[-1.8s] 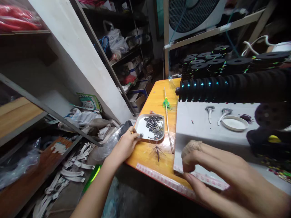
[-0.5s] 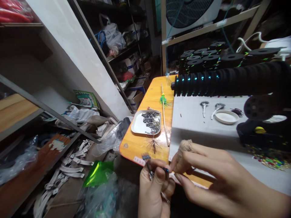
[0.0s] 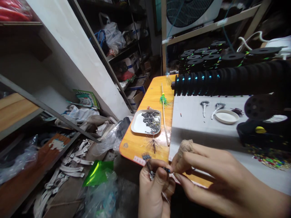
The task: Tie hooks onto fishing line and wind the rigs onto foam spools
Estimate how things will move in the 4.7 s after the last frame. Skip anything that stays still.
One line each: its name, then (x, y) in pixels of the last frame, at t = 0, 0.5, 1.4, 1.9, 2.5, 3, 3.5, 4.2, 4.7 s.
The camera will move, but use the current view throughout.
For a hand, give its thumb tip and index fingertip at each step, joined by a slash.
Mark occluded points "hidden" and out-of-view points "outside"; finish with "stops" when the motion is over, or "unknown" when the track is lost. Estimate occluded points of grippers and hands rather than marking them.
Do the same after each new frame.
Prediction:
bundle of grey rubber stoppers on wires: (146, 157) (136, 166) (134, 164) (150, 162) (145, 169) (147, 178) (129, 163) (158, 161) (143, 171)
fishing line rig with small black sinker: (168, 171) hidden hidden hidden hidden (184, 116) (182, 119) stops
left hand: (165, 167)/(163, 167) (156, 170)/(158, 176) (160, 170)/(160, 174) (169, 168)/(169, 180) (164, 178)/(169, 188) (171, 174)/(177, 187) (148, 163)/(149, 161) (163, 168)/(156, 158) (149, 170)/(158, 177)
right hand: (178, 170)/(179, 183) (179, 172)/(168, 172) (176, 165)/(170, 171) (184, 155)/(172, 156) (178, 171)/(167, 169) (193, 126)/(176, 126) (175, 172)/(170, 182) (168, 160)/(163, 165) (172, 167)/(168, 172)

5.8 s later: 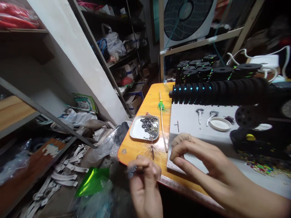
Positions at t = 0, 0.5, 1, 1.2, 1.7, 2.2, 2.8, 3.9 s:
bundle of grey rubber stoppers on wires: (132, 171) (134, 176) (125, 174) (127, 173) (127, 175) (141, 191) (143, 141) (141, 180)
splayed bunch of thin wires with dark pieces: (152, 151) (152, 151) (152, 151) (152, 151) (152, 151) (152, 151) (152, 151) (169, 185)
fishing line rig with small black sinker: (178, 127) (173, 128) (169, 130) (167, 129) (172, 118) (168, 128) (170, 127) (172, 121)
left hand: (148, 166)/(146, 165) (158, 175)/(160, 178) (150, 170)/(149, 168) (151, 170)/(150, 168) (147, 165)/(146, 158) (164, 192)/(168, 201) (152, 141)/(148, 147) (166, 180)/(159, 157)
right hand: (178, 156)/(178, 166) (170, 147)/(165, 148) (188, 102)/(181, 105) (185, 101)/(177, 105) (179, 165)/(174, 166) (175, 182)/(170, 182) (182, 183)/(176, 189) (174, 184)/(171, 191)

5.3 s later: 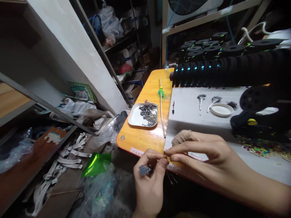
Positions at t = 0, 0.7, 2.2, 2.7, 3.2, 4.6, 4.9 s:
bundle of grey rubber stoppers on wires: (144, 170) (141, 174) (145, 177) (122, 170) (130, 149) (143, 165) (148, 164)
splayed bunch of thin wires with dark pieces: (169, 171) (168, 175) (170, 175) (152, 151) (141, 136) stops
fishing line rig with small black sinker: (173, 110) (177, 107) (169, 102) (173, 104) (177, 105) (170, 103) (176, 105)
left hand: (163, 156)/(164, 161) (161, 159)/(163, 165) (163, 157)/(165, 165) (135, 148)/(137, 148) (137, 146)/(139, 143) (149, 161)/(157, 164) (156, 160)/(162, 166)
right hand: (174, 157)/(169, 157) (175, 159)/(170, 160) (176, 166)/(164, 162) (181, 150)/(177, 153) (174, 149)/(173, 155) (173, 158)/(170, 163) (173, 157)/(168, 158)

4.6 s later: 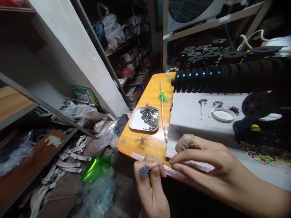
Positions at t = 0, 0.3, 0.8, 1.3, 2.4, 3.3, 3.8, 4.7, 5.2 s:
bundle of grey rubber stoppers on wires: (145, 172) (150, 171) (107, 164) hidden (146, 159) (136, 174) (145, 175) (155, 163) (142, 169)
fishing line rig with small black sinker: (172, 108) (177, 110) (174, 108) (172, 106) (174, 110) (179, 109) (177, 108) stops
left hand: (151, 167)/(159, 171) (158, 166)/(164, 173) (124, 150)/(130, 159) (151, 120)/(153, 119) (168, 160)/(167, 168) (163, 176)/(164, 178) (169, 173)/(168, 182) (163, 166)/(163, 165) (154, 171)/(157, 179)
right hand: (175, 165)/(173, 170) (176, 164)/(170, 165) (182, 156)/(178, 159) (183, 159)/(179, 165) (182, 166)/(188, 178) (179, 169)/(173, 177) (190, 136)/(176, 132) (171, 162)/(168, 168) (175, 166)/(170, 170)

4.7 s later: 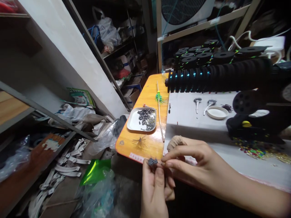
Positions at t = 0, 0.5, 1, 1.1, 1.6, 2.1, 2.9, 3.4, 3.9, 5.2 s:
bundle of grey rubber stoppers on wires: (152, 163) (139, 169) (143, 164) (143, 163) (144, 163) (146, 162) (117, 147) (131, 153) (148, 177) (156, 186)
splayed bunch of thin wires with dark pieces: (140, 140) (140, 140) (140, 140) (140, 140) (140, 140) (140, 140) (140, 140) (147, 148) (164, 159) (162, 160)
left hand: (160, 165)/(161, 164) (150, 170)/(154, 178) (152, 168)/(155, 178) (153, 167)/(156, 175) (153, 167)/(158, 175) (155, 167)/(160, 171) (130, 145)/(126, 139) (146, 145)/(146, 147) (161, 162)/(162, 164) (152, 163)/(157, 162)
right hand: (166, 161)/(163, 167) (170, 164)/(166, 168) (172, 167)/(166, 169) (172, 168)/(166, 167) (172, 166)/(166, 166) (171, 170)/(163, 169) (172, 157)/(176, 165) (170, 158)/(168, 166) (174, 156)/(172, 162) (175, 156)/(169, 160)

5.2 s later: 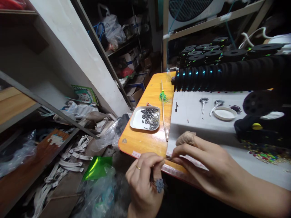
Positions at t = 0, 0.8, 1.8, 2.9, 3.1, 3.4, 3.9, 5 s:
bundle of grey rubber stoppers on wires: (159, 185) (135, 161) (157, 159) (152, 161) (153, 161) (152, 164) (145, 157) (148, 170)
splayed bunch of thin wires with dark pieces: (166, 159) (146, 140) stops
left hand: (156, 162)/(161, 161) (146, 159)/(146, 154) (164, 162)/(163, 156) (159, 163)/(164, 173) (161, 163)/(164, 168) (156, 164)/(160, 168) (153, 159)/(157, 160) (156, 168)/(163, 173)
right hand: (180, 156)/(174, 159) (178, 155)/(174, 159) (177, 157)/(172, 163) (176, 165)/(170, 167) (177, 165)/(169, 165) (179, 165)/(173, 170) (176, 160)/(179, 169) (177, 163)/(173, 171)

